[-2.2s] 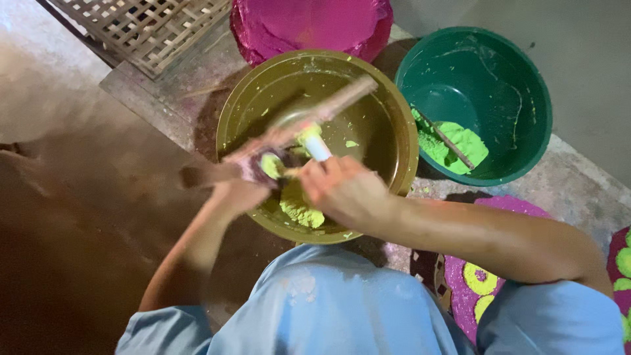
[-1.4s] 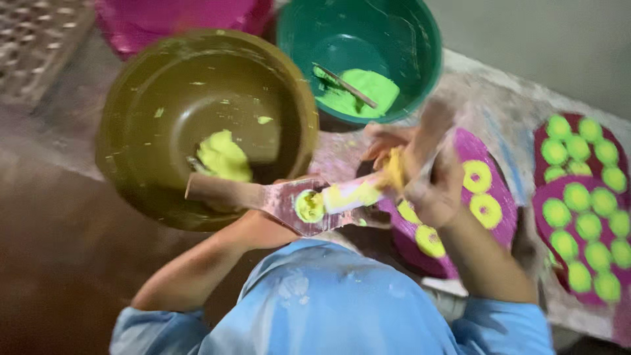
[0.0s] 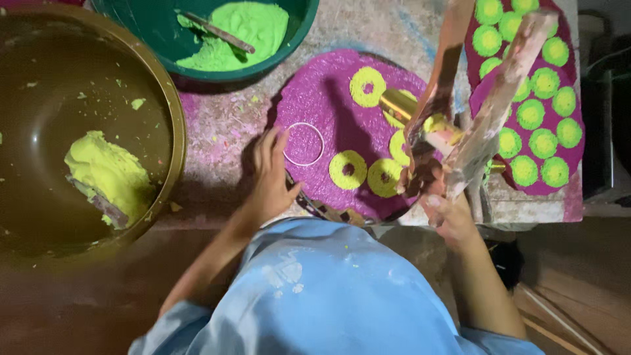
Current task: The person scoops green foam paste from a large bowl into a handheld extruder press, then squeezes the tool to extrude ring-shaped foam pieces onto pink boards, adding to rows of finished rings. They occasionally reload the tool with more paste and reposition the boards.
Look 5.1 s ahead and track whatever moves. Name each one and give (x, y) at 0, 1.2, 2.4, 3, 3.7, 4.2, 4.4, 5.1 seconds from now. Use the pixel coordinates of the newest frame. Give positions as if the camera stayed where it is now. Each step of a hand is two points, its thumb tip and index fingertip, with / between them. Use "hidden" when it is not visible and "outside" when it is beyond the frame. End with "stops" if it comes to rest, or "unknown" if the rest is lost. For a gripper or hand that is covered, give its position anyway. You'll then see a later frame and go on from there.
wooden extruder press with yellow paste: (446, 136) (340, 138) (341, 123) (432, 112) (495, 163) (382, 117) (369, 121) (366, 114)
thin white ring mold: (303, 144) (313, 153) (313, 153) (313, 152) (361, 136) stops
left hand: (304, 182)/(281, 129) (247, 77)/(260, 77) (255, 76)/(273, 74) (311, 176)/(314, 115) (363, 151)/(362, 94) (299, 47)/(327, 63) (288, 55)/(312, 71) (290, 49)/(309, 66)
right hand: (428, 200)/(424, 160) (384, 150)/(387, 178) (372, 143)/(383, 159) (463, 150)/(427, 150) (511, 202)/(471, 194) (416, 132)/(422, 170) (398, 131)/(410, 169) (390, 129)/(398, 148)

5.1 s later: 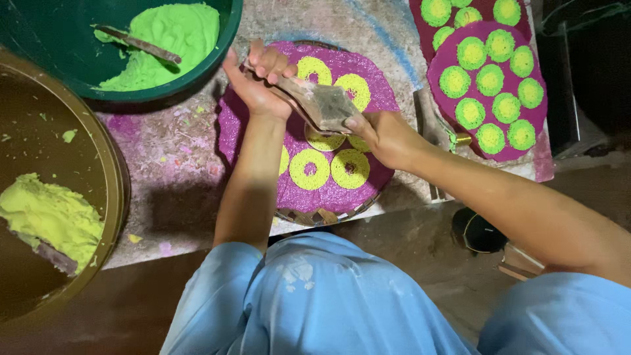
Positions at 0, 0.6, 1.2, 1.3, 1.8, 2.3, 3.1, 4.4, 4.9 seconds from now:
wooden extruder press with yellow paste: (323, 106) (345, 92) (390, 80) (401, 89) (430, 128) (305, 182) (68, 278) outside outside
thin white ring mold: (324, 132) (324, 132) (325, 128) (326, 128) (281, 107) (283, 116) stops
wooden spatula with yellow paste: (47, 252) (47, 252) (47, 252) (47, 252) (47, 252) (47, 252) (47, 252) (126, 194) (81, 188)
left hand: (231, 49)/(254, 64) (282, 53)/(324, 57) (328, 151)/(311, 92) (334, 148)/(314, 89) (292, 127)/(258, 69) (295, 183)/(299, 147) (58, 312)/(86, 281) (2, 227)/outside (21, 217)/outside
right hand: (350, 119)/(362, 135) (375, 109)/(380, 116) (411, 119)/(398, 129) (418, 135)/(400, 135) (439, 176)/(414, 162) (344, 213)/(351, 186) (182, 276)/(183, 244) (152, 183)/(158, 180) (117, 159)/(120, 157)

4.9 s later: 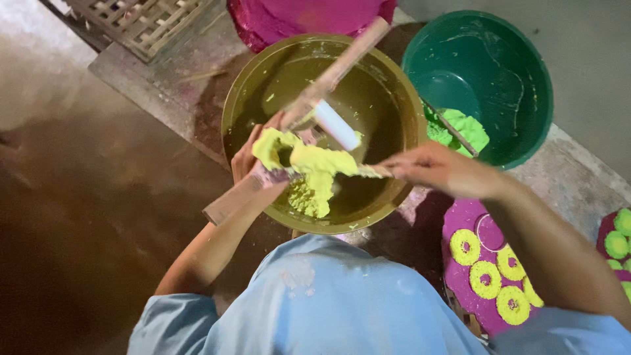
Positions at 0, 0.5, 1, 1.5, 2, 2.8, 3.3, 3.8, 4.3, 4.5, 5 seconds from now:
wooden extruder press with yellow paste: (286, 148) (281, 142) (283, 134) (261, 108) (275, 113) (298, 142) (287, 138) (261, 121) (303, 139) (380, 186) (433, 299)
wooden spatula with yellow paste: (357, 170) (322, 159) (311, 151) (290, 153) (306, 153) (306, 152) (305, 151) (295, 144) (324, 191) stops
left hand: (304, 153)/(278, 109) (285, 158)/(290, 152) (292, 150)/(298, 125) (282, 109)/(261, 75) (287, 111)/(253, 60) (315, 157)/(322, 121) (296, 155)/(294, 119) (272, 130)/(258, 100) (293, 181)/(308, 152) (344, 227)/(368, 208) (416, 302)/(440, 270)
right hand: (392, 173)/(376, 168) (371, 175)/(360, 160) (348, 168)/(341, 155) (334, 174)/(322, 152) (339, 171)/(327, 153) (344, 166)/(338, 154) (329, 164)/(318, 143) (313, 161)/(307, 144) (359, 141)/(367, 95) (455, 171)/(389, 124) (446, 326)/(470, 327)

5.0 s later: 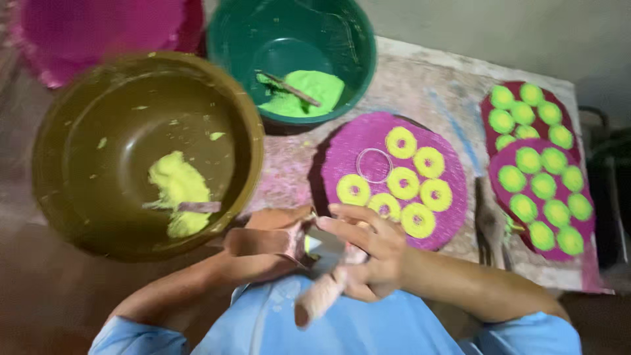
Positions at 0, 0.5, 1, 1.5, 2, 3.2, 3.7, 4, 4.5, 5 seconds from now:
wooden extruder press with yellow paste: (315, 251) (402, 190) (478, 201) (414, 204) (414, 199) (378, 182) (395, 177) (395, 179) (447, 178) (471, 206)
thin white ring mold: (374, 165) (374, 165) (374, 165) (374, 165) (374, 165) (374, 165) (374, 165) (374, 165) (368, 195) (367, 196)
round pink board with yellow rings: (394, 182) (394, 182) (374, 186) (390, 187) stops
left hand: (308, 261)/(323, 221) (371, 200)/(386, 176) (319, 162)/(319, 156) (322, 164)/(327, 143) (349, 146)/(362, 130) (317, 115)/(329, 122) (348, 116)/(369, 124) (352, 157)/(363, 165) (343, 207)/(359, 196) (353, 222)/(369, 175)
right hand: (334, 269)/(336, 262) (428, 259)/(405, 219) (460, 259)/(463, 225) (456, 248)/(416, 241) (455, 221)/(428, 240) (400, 200)/(402, 229) (422, 198)/(424, 222) (419, 204)/(416, 219) (464, 218)/(430, 198) (482, 251)/(440, 238)

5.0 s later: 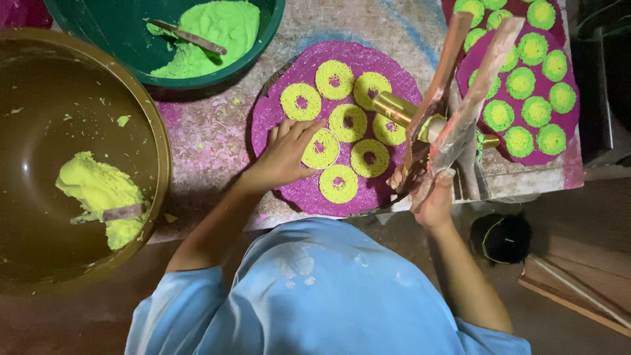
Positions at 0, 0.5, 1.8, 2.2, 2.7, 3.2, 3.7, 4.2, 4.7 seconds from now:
wooden extruder press with yellow paste: (439, 128) (444, 130) (296, 112) (277, 110) (291, 95) (307, 76) (374, 84) (391, 6) (372, 20)
thin white ring mold: (319, 148) (275, 134) (281, 137) (281, 137) (281, 137) (281, 137) (280, 135) (235, 193) (242, 196)
left hand: (318, 174)/(324, 119) (283, 159)/(265, 99) (199, 74)/(225, 84) (171, 60)/(200, 76) (198, 54)/(222, 60) (262, 94)/(259, 77) (296, 153)/(261, 94) (252, 205)/(211, 163) (280, 138)/(272, 106)
right hand: (454, 176)/(411, 169) (461, 179)/(422, 156) (328, 116)/(348, 133) (307, 118)/(319, 127) (329, 103)/(339, 111) (338, 97)/(342, 106) (399, 124)/(374, 131) (389, 28)/(414, 15) (402, 32)/(416, 11)

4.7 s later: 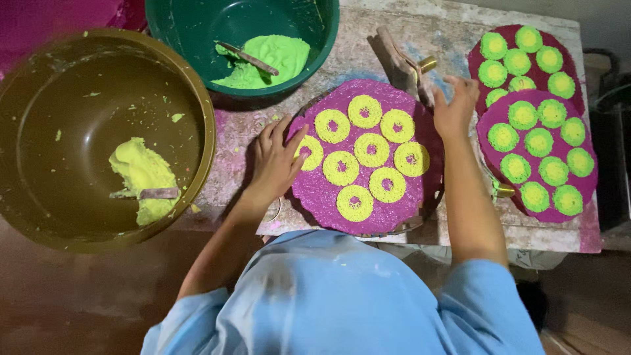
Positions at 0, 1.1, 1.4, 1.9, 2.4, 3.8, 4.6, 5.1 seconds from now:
wooden extruder press with green paste: (491, 185) (470, 190) (321, 239) (253, 243) (216, 75) (176, 22) (213, 88) (182, 40)
wooden spatula with green paste: (248, 58) (248, 58) (248, 58) (248, 58) hidden (259, 59) (228, 98) (215, 88)
left hand: (304, 157)/(303, 127) (356, 195)/(368, 155) (385, 249)/(384, 243) (231, 203)/(233, 203) (213, 118)/(231, 109) (202, 53)/(211, 47) (240, 95)/(235, 56) (210, 52)/(169, 5)
right hand: (429, 81)/(444, 66) (469, 234)/(466, 233) (376, 252)/(377, 205) (331, 251)/(337, 228) (269, 2)/outside (276, 72)/(262, 45) (270, 116)/(256, 99) (264, 116)/(249, 85)

